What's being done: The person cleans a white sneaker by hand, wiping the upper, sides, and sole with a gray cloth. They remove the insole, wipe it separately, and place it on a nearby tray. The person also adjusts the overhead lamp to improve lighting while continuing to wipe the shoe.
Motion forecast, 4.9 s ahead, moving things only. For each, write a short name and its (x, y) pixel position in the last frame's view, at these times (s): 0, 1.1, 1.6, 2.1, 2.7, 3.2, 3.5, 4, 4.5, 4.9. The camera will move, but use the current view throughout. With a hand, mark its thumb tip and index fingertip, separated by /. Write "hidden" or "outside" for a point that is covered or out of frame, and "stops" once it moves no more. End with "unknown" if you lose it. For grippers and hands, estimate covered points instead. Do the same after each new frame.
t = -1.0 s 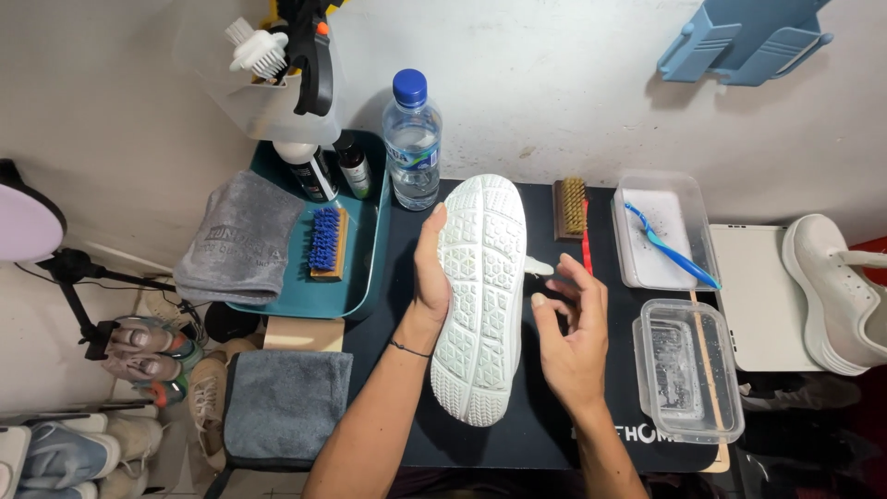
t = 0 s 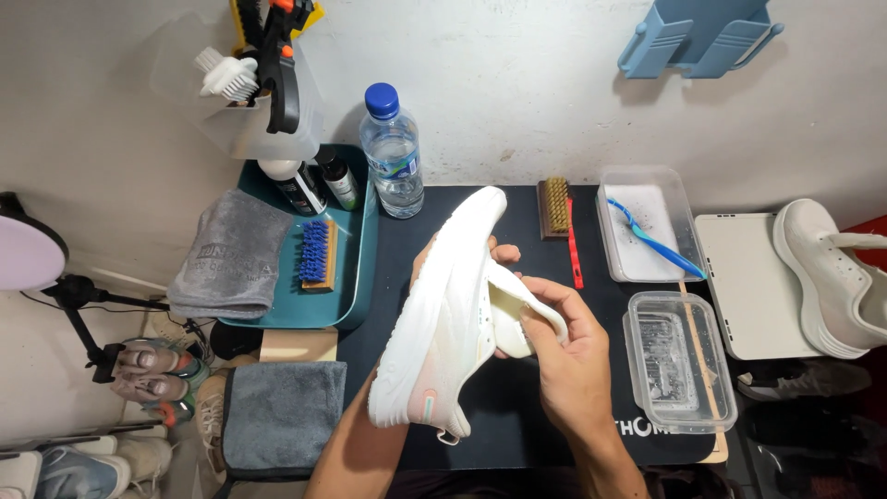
white sneaker: (443, 316) (465, 311) (479, 316) (476, 321) (473, 319) (482, 318) (484, 317) (480, 312) (479, 309) (505, 331)
left hand: (458, 222)/(499, 237) (451, 224)/(490, 223) (467, 240)/(493, 243) (455, 255)/(489, 243) (453, 233)/(487, 240) (450, 222)/(511, 245) (448, 221)/(512, 246) (437, 221)/(491, 224) (445, 219)/(489, 211) (477, 230)/(527, 242)
right hand: (525, 317)/(519, 286) (507, 311)/(488, 288) (515, 301)/(506, 299) (506, 292)/(512, 279) (497, 323)/(526, 282) (500, 339)/(538, 293) (501, 339)/(511, 332) (502, 349)/(530, 345) (531, 337)/(537, 282) (521, 351)/(516, 299)

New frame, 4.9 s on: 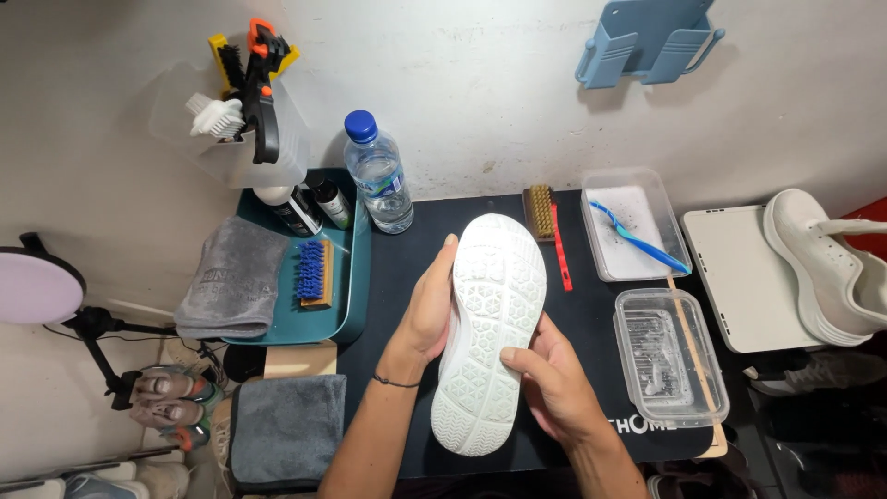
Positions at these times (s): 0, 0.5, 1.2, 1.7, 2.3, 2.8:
white sneaker: (488, 333) (504, 318) (458, 349) (448, 354) (470, 321) (463, 315)
left hand: (454, 239)/(503, 247) (478, 417)/(455, 323) (385, 395)/(372, 307) (394, 373)/(346, 307) (414, 272)/(419, 230) (455, 273)/(449, 232)
right hand: (502, 350)/(499, 302) (502, 345)/(505, 291) (528, 361)/(551, 316) (523, 388)/(547, 321) (482, 400)/(507, 342) (500, 360)/(498, 346)

